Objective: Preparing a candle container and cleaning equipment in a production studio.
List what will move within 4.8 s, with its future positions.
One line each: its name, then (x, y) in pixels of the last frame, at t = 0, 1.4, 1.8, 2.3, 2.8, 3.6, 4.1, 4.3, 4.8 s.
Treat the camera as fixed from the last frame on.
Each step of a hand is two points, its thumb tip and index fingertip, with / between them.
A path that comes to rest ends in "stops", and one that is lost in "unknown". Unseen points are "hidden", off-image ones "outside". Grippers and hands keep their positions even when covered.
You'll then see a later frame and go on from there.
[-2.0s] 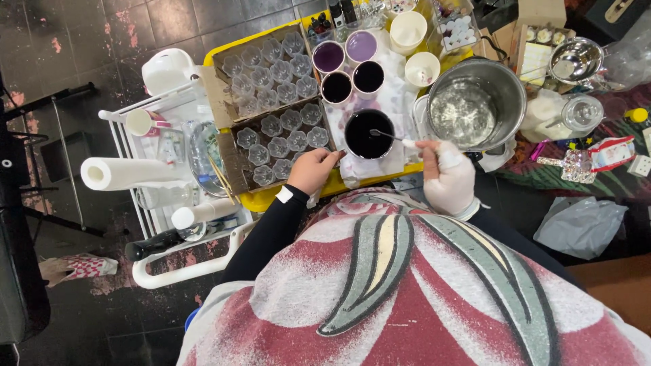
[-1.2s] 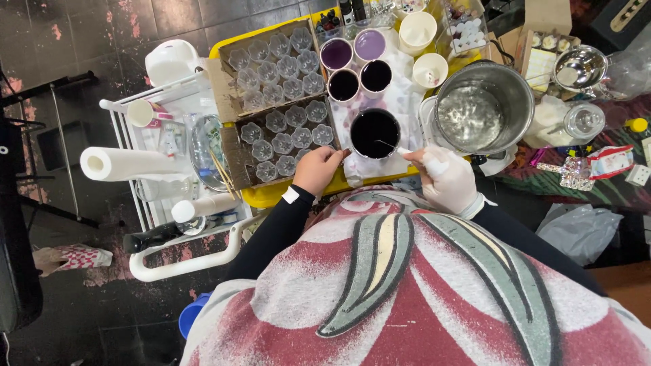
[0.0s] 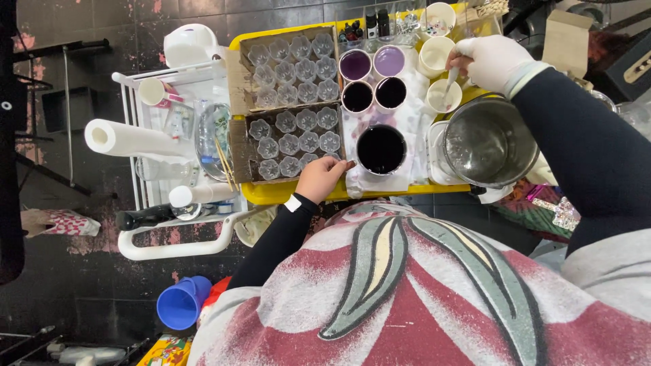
metal spoon with white handle: (450, 83) (442, 70) (435, 67) stops
left hand: (344, 163)/(341, 170) (343, 163)/(335, 158) (380, 159)/(376, 152) (376, 159)/(369, 159) (372, 163)/(365, 163) (380, 166)/(373, 165) (363, 163)/(355, 165) (303, 156)/(297, 156) (301, 190)/(290, 182)
right hand: (459, 58)/(454, 59) (450, 73)/(465, 23) (539, 143)/(531, 149) (447, 180)/(426, 186) (436, 180)/(452, 185) (458, 179)/(460, 189) (448, 181)/(464, 189) (439, 188)/(452, 196) (415, 190)/(424, 194)

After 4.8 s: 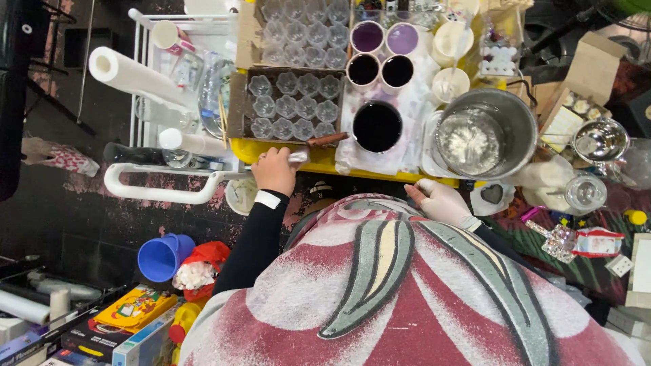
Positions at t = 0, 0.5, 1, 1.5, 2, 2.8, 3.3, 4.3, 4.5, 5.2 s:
white wiping cloth: (298, 157) (325, 136) (285, 111) (282, 128) (285, 118) (305, 110) (255, 88) (263, 112) (267, 126) (273, 81)
left hand: (296, 167)/(286, 156) (320, 145)/(315, 140) (270, 113)/(281, 103) (269, 110)/(279, 114) (277, 126)/(286, 104) (278, 119)/(257, 76) (285, 114)/(276, 103) (237, 86)/(244, 73) (232, 75)/(244, 67) (214, 69)/(267, 64)
right hand: (406, 188)/(415, 195) (351, 148)/(358, 138) (320, 135)/(336, 107) (313, 115)/(309, 114) (323, 111)/(336, 99) (370, 86)/(350, 79) (298, 120)/(289, 85) (353, 111)/(355, 52) (367, 110)/(361, 58) (311, 69)/(314, 62)

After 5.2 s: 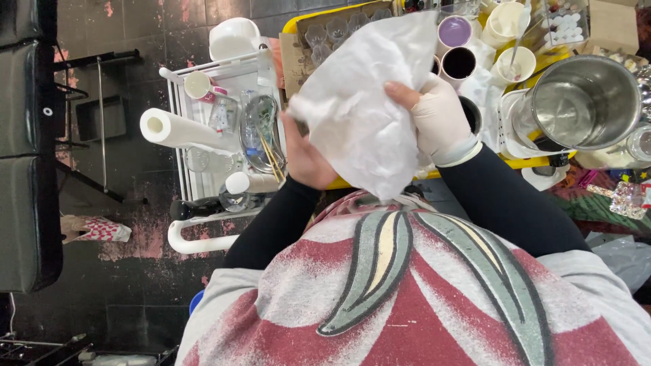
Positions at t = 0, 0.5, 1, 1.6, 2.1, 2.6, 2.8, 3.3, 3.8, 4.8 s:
white wiping cloth: (366, 107) (378, 132) (377, 120) (376, 118) (373, 146) (379, 101) (388, 114) (382, 134) (381, 139) (389, 158)
left hand: (285, 108)/(331, 90) (319, 127)/(328, 125) (285, 118)/(285, 111) (309, 118)/(305, 102) (336, 104)/(330, 93) (313, 64)/(322, 54) (328, 102)/(376, 120) (361, 137)/(358, 107) (348, 123)/(356, 84) (360, 161)/(369, 148)
right hand: (388, 85)/(383, 78) (425, 99)/(432, 70) (472, 88)/(466, 80) (454, 111)/(458, 93) (448, 172)/(436, 133) (394, 112)/(386, 107) (403, 102)/(391, 98) (402, 132)/(390, 120) (422, 120)/(408, 117) (411, 145)/(404, 141)

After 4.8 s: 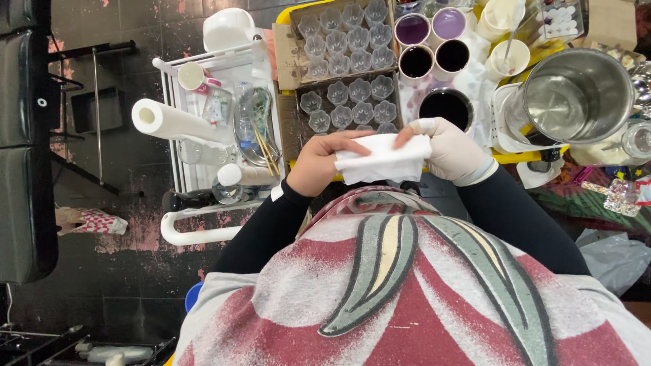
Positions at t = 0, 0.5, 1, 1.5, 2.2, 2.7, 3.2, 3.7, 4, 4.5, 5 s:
white wiping cloth: (382, 159) (375, 166) (355, 141) (268, 134) (271, 117) (308, 133) (314, 139) (317, 140) (318, 139) (321, 129) (332, 122)
tall white bottle: (247, 175) (247, 175) (247, 175) (296, 77) (281, 58) (208, 156) (282, 215) (289, 214) (293, 215) (309, 216) (347, 209)
left hand: (354, 161)/(363, 149) (327, 163)/(356, 156) (350, 150)/(325, 109) (258, 138)/(256, 124) (261, 123)/(260, 109) (299, 145)/(301, 120) (308, 156)/(310, 127) (309, 155)/(312, 125) (311, 154)/(313, 125) (310, 140)/(314, 116) (317, 132)/(319, 110)
right hand: (405, 146)/(398, 142) (413, 169)/(391, 161) (372, 162)/(378, 138) (314, 113)/(331, 64) (321, 95)/(335, 70) (343, 161)/(344, 121) (333, 178)/(330, 134) (331, 173)/(333, 148) (332, 179)/(331, 152) (338, 184)/(334, 160) (355, 181)/(354, 162)

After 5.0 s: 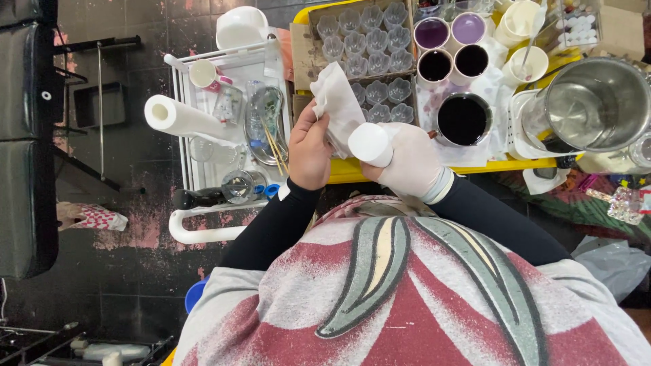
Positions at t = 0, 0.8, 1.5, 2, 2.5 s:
white wiping cloth: (339, 106) (339, 114) (325, 128) (303, 129) (202, 176)
tall white bottle: (378, 155) (394, 161) (375, 166) (340, 174) (223, 195)
left hand: (323, 116)/(326, 94) (327, 126)/(325, 103) (315, 138)/(313, 119) (292, 138)/(294, 118) (187, 181)/(185, 162)
right hand: (362, 163)/(362, 144) (377, 169)/(375, 148) (356, 169)/(356, 151) (331, 179)/(329, 152) (243, 204)/(237, 152)

